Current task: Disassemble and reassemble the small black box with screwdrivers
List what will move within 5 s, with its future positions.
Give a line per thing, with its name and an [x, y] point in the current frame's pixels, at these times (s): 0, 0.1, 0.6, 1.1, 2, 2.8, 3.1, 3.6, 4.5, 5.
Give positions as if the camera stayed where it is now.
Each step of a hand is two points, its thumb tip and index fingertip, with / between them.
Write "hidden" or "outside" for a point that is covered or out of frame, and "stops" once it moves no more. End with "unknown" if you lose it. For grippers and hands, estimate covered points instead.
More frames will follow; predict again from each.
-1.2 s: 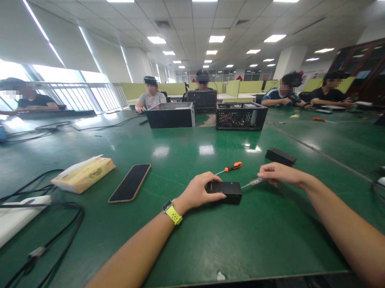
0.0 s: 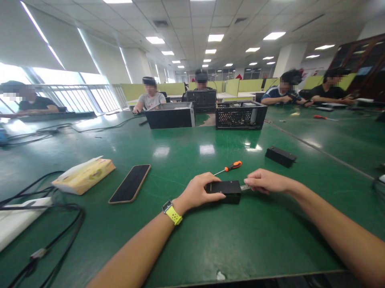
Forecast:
small black box: [224, 191] [224, 191] [224, 191] [225, 191] [223, 192] [223, 191] [223, 192] [242, 166] [251, 147] [251, 147]
clear-handled tester screwdriver: [248, 187] [247, 188] [244, 188] [245, 186] [244, 190] [246, 174] stops
left hand: [225, 198]/[221, 185] [224, 198]/[221, 185] [225, 197]/[220, 184] [226, 198]/[221, 185] [224, 198]/[221, 187] [223, 199]/[220, 183] [222, 203]/[219, 187] [212, 179]/[210, 176] [213, 181]/[211, 180] [211, 183]/[211, 182]
right hand: [244, 182]/[256, 190] [245, 181]/[257, 190] [239, 183]/[252, 194] [243, 179]/[255, 190] [239, 187]/[249, 196] [243, 171]/[246, 170] [223, 205]/[219, 187] [245, 166]/[247, 164] [265, 153]/[266, 153] [281, 153]/[289, 153]

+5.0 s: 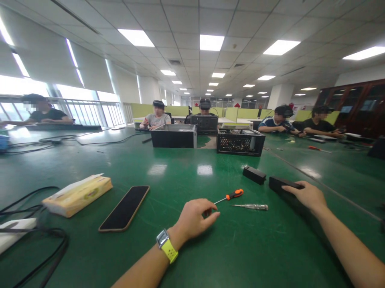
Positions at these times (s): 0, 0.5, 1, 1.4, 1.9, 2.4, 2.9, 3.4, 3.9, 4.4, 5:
small black box: [286, 187] [227, 214] [217, 224] [218, 222] [217, 218] [213, 223] [214, 225] stops
orange and black screwdriver: [230, 197] [230, 197] [230, 197] [230, 197] [230, 197] [230, 197] [229, 197] [229, 194] [230, 194] [235, 189] [223, 166]
left hand: [218, 215]/[217, 213] [223, 224]/[218, 201] [213, 235]/[210, 219] [213, 233]/[212, 218] [214, 228]/[212, 215] [213, 230]/[211, 216] [215, 232]/[214, 218] [214, 232]/[213, 217] [216, 240]/[215, 219] [214, 225]/[209, 211] [224, 180]/[222, 170]
right hand: [284, 185]/[292, 186] [231, 228]/[231, 213] [224, 241]/[220, 221] [225, 235]/[220, 219] [224, 229]/[220, 214] [234, 197]/[233, 187] [235, 197]/[231, 189] [240, 202]/[242, 199] [240, 203]/[238, 198] [240, 188]/[240, 188] [237, 211]/[233, 190]

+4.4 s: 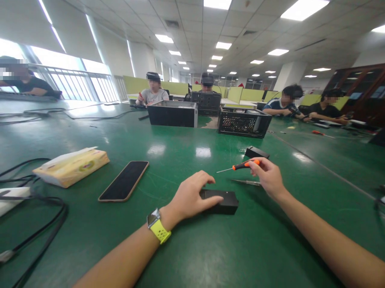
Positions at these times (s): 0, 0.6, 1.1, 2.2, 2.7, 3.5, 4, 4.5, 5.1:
orange and black screwdriver: [239, 166] [234, 138] [228, 155] [231, 167] [230, 168] [232, 168] [234, 168] stops
left hand: [221, 199]/[215, 185] [239, 150]/[236, 139] [231, 153]/[229, 145] [235, 163]/[231, 159] [236, 163]/[232, 159] [240, 157]/[240, 150] [242, 159]/[247, 150] [242, 158]/[250, 149] [247, 162]/[247, 152]
right hand: [249, 164]/[248, 164] [250, 185]/[244, 164] [232, 216]/[226, 193] [231, 209]/[226, 194] [231, 210]/[226, 194] [231, 209]/[226, 194] [231, 206]/[227, 194] [231, 207]/[229, 195] [232, 206]/[230, 196]

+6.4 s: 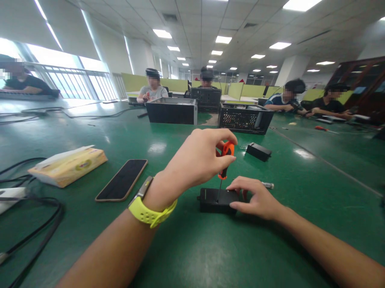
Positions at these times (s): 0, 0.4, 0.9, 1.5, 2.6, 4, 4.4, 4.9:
orange and black screwdriver: [224, 170] [223, 171] [226, 171] [224, 171] [223, 177] stops
left hand: [230, 156]/[235, 148] [232, 159]/[236, 150] [234, 159]/[238, 149] [236, 160]/[235, 150] [230, 160]/[237, 158] [235, 165]/[242, 163] [235, 161]/[241, 155] [241, 163]/[237, 158]

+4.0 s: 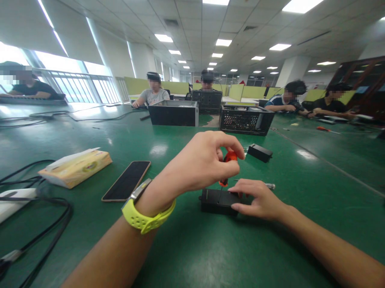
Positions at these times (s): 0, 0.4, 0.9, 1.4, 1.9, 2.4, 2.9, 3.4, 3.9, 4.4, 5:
left hand: [235, 165]/[243, 163] [236, 161]/[242, 156] [242, 163]/[238, 159] [233, 159]/[244, 152] [241, 163]/[241, 163] [245, 166]/[242, 153] [233, 161]/[244, 151] [238, 165]/[249, 158] [235, 162]/[243, 158] [235, 165]/[247, 160] [237, 165]/[248, 160]

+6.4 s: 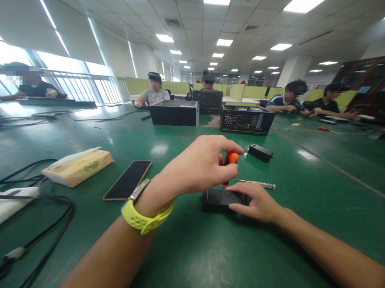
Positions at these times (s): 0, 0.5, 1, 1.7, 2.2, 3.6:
orange and black screwdriver: [226, 178] [227, 180] [227, 180] [232, 169] [176, 209] [180, 212]
left hand: [235, 167]/[244, 155] [249, 172]/[235, 165] [246, 172]/[242, 162] [244, 145]/[248, 141] [215, 212]/[210, 191] [215, 214]/[210, 193]
right hand: [231, 207]/[226, 194] [231, 205]/[225, 194] [230, 206]/[225, 195] [231, 206]/[225, 194] [232, 205]/[226, 191] [252, 186]/[248, 177]

